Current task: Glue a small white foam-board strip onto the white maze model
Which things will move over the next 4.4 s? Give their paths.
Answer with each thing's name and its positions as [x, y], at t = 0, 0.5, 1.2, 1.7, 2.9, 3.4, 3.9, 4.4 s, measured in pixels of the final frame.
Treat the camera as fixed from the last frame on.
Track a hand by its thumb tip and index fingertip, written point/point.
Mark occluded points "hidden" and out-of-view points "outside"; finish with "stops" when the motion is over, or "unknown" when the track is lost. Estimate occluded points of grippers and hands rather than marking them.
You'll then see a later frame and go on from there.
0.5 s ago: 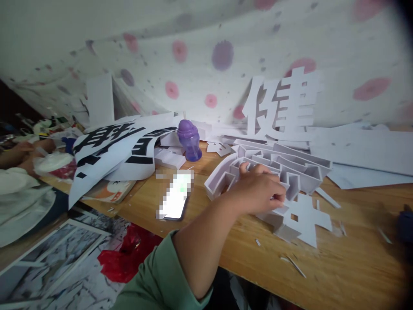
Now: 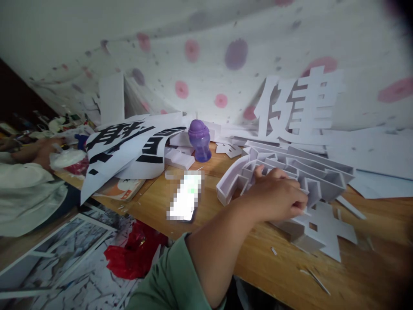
small white foam-board strip: hidden hidden [305, 206] [304, 209] outside outside outside outside
black craft knife: hidden hidden [371, 194] [370, 192] outside outside outside outside
left hand: [300, 207]/[294, 212] [297, 207]/[296, 210] [296, 206]/[296, 210] [297, 206]/[296, 211] outside outside outside outside

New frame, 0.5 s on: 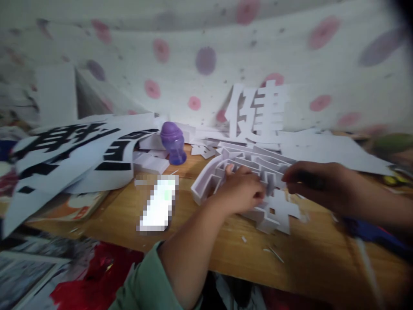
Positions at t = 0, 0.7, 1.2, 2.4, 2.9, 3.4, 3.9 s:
small white foam-board strip: hidden [268, 197] [267, 200] [349, 263] [348, 269] stops
black craft knife: hidden [309, 181] [308, 179] outside [375, 299] [362, 286] [360, 287]
left hand: [262, 199]/[261, 202] [261, 198]/[261, 202] [262, 198]/[261, 202] [335, 260]/[342, 275] [335, 266]/[342, 283] stops

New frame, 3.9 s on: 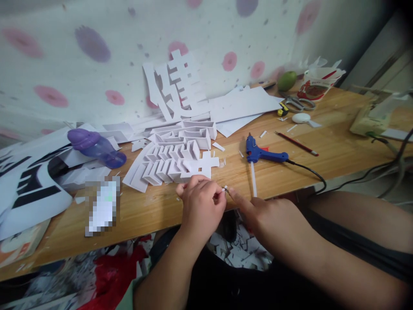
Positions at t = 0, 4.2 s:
small white foam-board strip: [223, 189] [191, 158]
black craft knife: [234, 195] [299, 141]
left hand: [219, 191]/[220, 199] [182, 153]/[182, 156]

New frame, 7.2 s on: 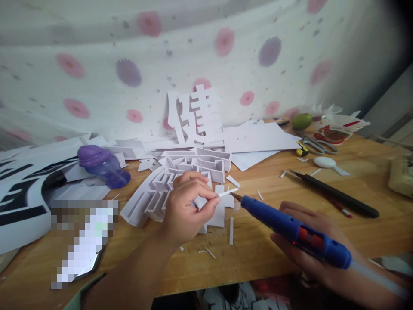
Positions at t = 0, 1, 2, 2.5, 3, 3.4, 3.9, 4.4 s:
small white foam-board strip: [221, 195] [225, 191] [221, 191] [221, 191] [216, 185] [222, 189] stops
blue hot glue gun: [297, 232] [307, 221] [290, 238] [294, 228] [319, 213] [320, 213] [321, 214] [316, 216]
left hand: [216, 197]/[216, 202] [210, 195]/[210, 198] [211, 197]/[212, 202] [211, 197]/[212, 201] [201, 188]/[198, 190] [211, 193]/[206, 193] stops
right hand: [275, 237]/[287, 245] [285, 226]/[301, 240] [272, 239]/[275, 244] [274, 231]/[279, 238] [285, 229]/[278, 219] [288, 233]/[279, 227] [293, 236]/[286, 238] [291, 237]/[287, 243]

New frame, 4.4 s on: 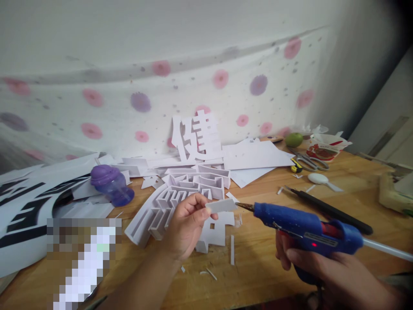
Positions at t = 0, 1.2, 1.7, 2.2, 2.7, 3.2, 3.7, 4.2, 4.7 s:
blue hot glue gun: [307, 231] hidden hidden [300, 246] [293, 253] [288, 255] [294, 252] [286, 260] [300, 248]
left hand: [210, 209]/[208, 211] [217, 215]/[218, 218] [216, 216]/[217, 217] [214, 215]/[213, 212] stops

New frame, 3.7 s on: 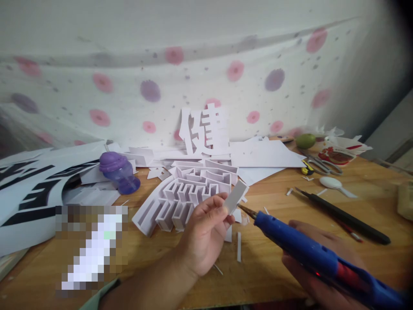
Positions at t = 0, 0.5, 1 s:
blue hot glue gun: [315, 256] [303, 263] [323, 253]
right hand: [286, 247]/[300, 266] [281, 260]/[292, 273] [294, 242]/[301, 261]

